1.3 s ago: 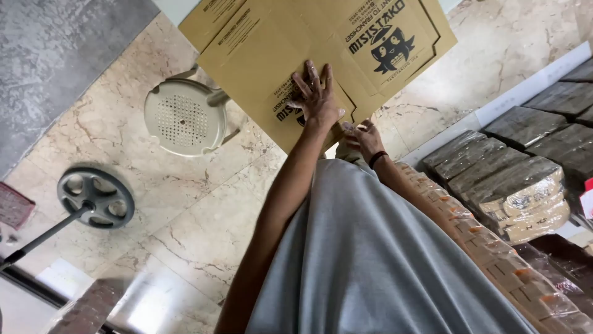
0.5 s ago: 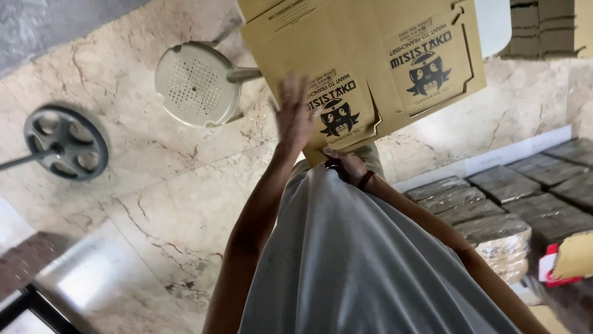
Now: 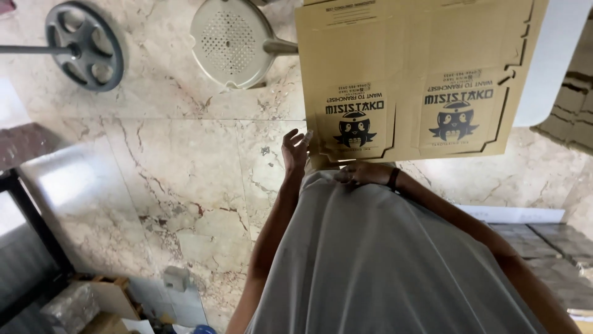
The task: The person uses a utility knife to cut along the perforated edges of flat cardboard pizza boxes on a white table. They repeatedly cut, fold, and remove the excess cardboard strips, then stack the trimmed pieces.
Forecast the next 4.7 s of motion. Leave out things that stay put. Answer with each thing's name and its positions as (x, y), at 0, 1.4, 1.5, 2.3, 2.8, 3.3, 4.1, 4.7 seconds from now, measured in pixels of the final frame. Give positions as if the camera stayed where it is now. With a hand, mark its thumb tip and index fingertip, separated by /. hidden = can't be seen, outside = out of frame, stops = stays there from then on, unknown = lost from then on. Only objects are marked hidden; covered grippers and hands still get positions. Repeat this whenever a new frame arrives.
printed die-cut cardboard sheets: (412, 74) (400, 68) (402, 65) (398, 65) (399, 67) (405, 77) (400, 73) (407, 83)
left hand: (310, 131)/(295, 131) (305, 99)/(318, 108) (304, 96)/(318, 108) (304, 88)/(312, 101) (309, 75)/(320, 88) (312, 68)/(323, 84) (307, 116)/(316, 117) (344, 142)/(350, 149)
right hand: (332, 180)/(340, 178) (300, 96)/(321, 111) (312, 93)/(319, 111) (290, 79)/(318, 87) (305, 86)/(325, 98) (315, 69)/(323, 75) (383, 96)/(386, 96) (417, 104)/(420, 119)

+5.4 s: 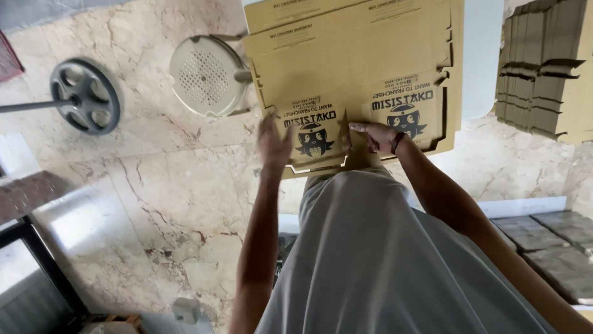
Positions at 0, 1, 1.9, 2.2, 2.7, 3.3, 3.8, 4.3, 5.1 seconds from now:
printed die-cut cardboard sheets: (357, 88) (351, 73) (348, 81) (348, 89) (350, 81) (356, 79) (354, 77) (352, 84) (355, 77)
left hand: (295, 126)/(276, 114) (323, 96)/(327, 50) (323, 100)/(331, 62) (319, 99)/(337, 65) (358, 106)/(357, 109) (361, 87)/(367, 104) (367, 86)/(371, 93) (350, 93)/(360, 92) (370, 60)/(384, 82)
right hand: (340, 120)/(356, 136) (351, 97)/(344, 114) (367, 101)/(354, 118) (357, 106)/(351, 109) (360, 119)/(373, 129) (365, 91)/(382, 103) (353, 73)/(369, 91) (355, 79)/(370, 92) (342, 64)/(355, 68)

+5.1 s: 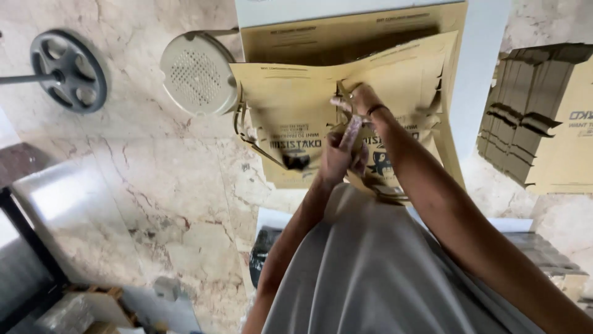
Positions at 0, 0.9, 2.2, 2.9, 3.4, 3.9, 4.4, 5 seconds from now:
printed die-cut cardboard sheets: (341, 116) (340, 111) (338, 121) (335, 110) (339, 100) (345, 108) stops
left hand: (354, 113)/(365, 134) (308, 63)/(303, 36) (369, 182)/(368, 171) (258, 169)/(245, 157) (355, 152)/(348, 125) (423, 156)/(414, 111) stops
right hand: (331, 95)/(344, 98) (342, 201)/(335, 192) (462, 141)/(480, 127) (417, 171)/(417, 167) (418, 172)/(411, 168) (415, 168)/(423, 182) (422, 166)/(419, 176) (419, 165)/(425, 183)

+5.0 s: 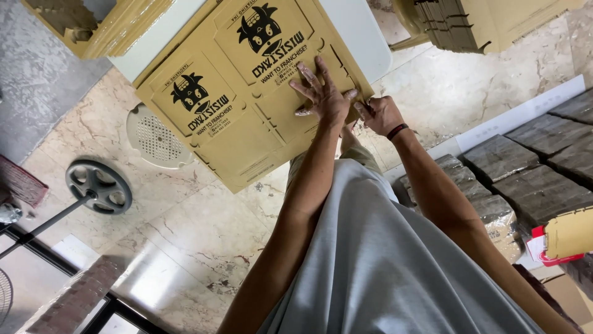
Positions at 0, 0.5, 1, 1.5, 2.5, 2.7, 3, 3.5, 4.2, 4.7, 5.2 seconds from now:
printed die-cut cardboard sheets: (252, 96) (253, 95) (252, 97) (252, 93) (256, 92) (255, 93) (253, 94) (246, 98) (252, 99) (254, 99) (258, 108)
left hand: (356, 91)/(313, 60) (344, 99)/(320, 62) (345, 113)/(322, 67) (354, 107)/(322, 61) (340, 108)/(334, 65) (337, 108)/(334, 66) (336, 109)/(330, 65) (291, 122)/(329, 117) (289, 121)/(327, 118) (282, 121)/(323, 117) (286, 125)/(327, 123)
right hand: (356, 104)/(373, 117) (359, 111)/(359, 107) (360, 110)/(358, 104) (356, 98)/(358, 118) (348, 102)/(361, 114) (346, 111)/(366, 122) (368, 96)/(363, 112) (311, 135)/(312, 147) (297, 154)/(298, 158) (286, 151)/(306, 145) (293, 154)/(291, 165)

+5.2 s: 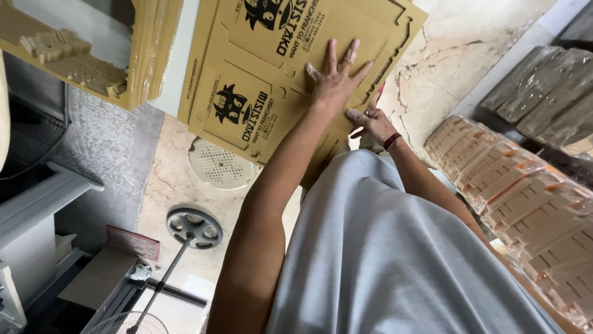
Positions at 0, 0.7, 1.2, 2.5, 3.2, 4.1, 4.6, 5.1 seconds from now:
printed die-cut cardboard sheets: (292, 83) (289, 77) (290, 77) (289, 67) (280, 80) (264, 117) stops
trimmed printed cardboard box blanks: hidden hidden hidden hidden hidden (314, 16) outside outside
narrow cardboard offcut strips: hidden hidden hidden hidden outside (241, 8) outside hidden
left hand: (328, 86)/(371, 62) (337, 81)/(369, 45) (331, 78)/(368, 45) (345, 77)/(357, 51) outside (276, 13)/(301, 27) outside outside
right hand: (347, 114)/(350, 128) (351, 110)/(356, 109) (349, 103)/(357, 96) (378, 68)/(379, 77) (377, 31)/(373, 21) (377, 27)/(381, 34) outside outside

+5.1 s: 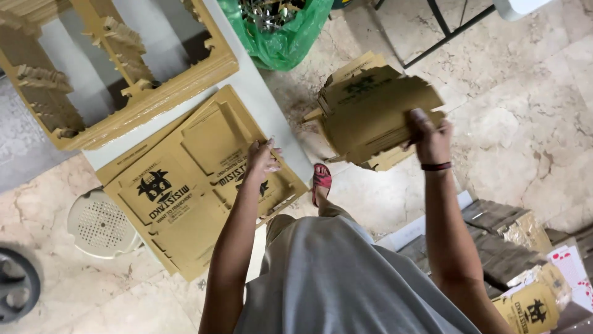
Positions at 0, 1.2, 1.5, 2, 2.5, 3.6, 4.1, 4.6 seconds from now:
left hand: (271, 138)/(266, 143) (325, 89)/(328, 70) (328, 87)/(329, 66) (257, 191)/(236, 181) (177, 295)/(173, 298) (186, 263)/(163, 260) (227, 230)/(190, 214) (222, 221)/(232, 214)
right hand: (411, 113)/(415, 120) (414, 130)/(432, 125) (415, 133)/(422, 129) (387, 183)/(395, 188) (253, 224)/(261, 227) (229, 235)/(237, 239) (234, 239)/(237, 235) (238, 234)/(239, 225)

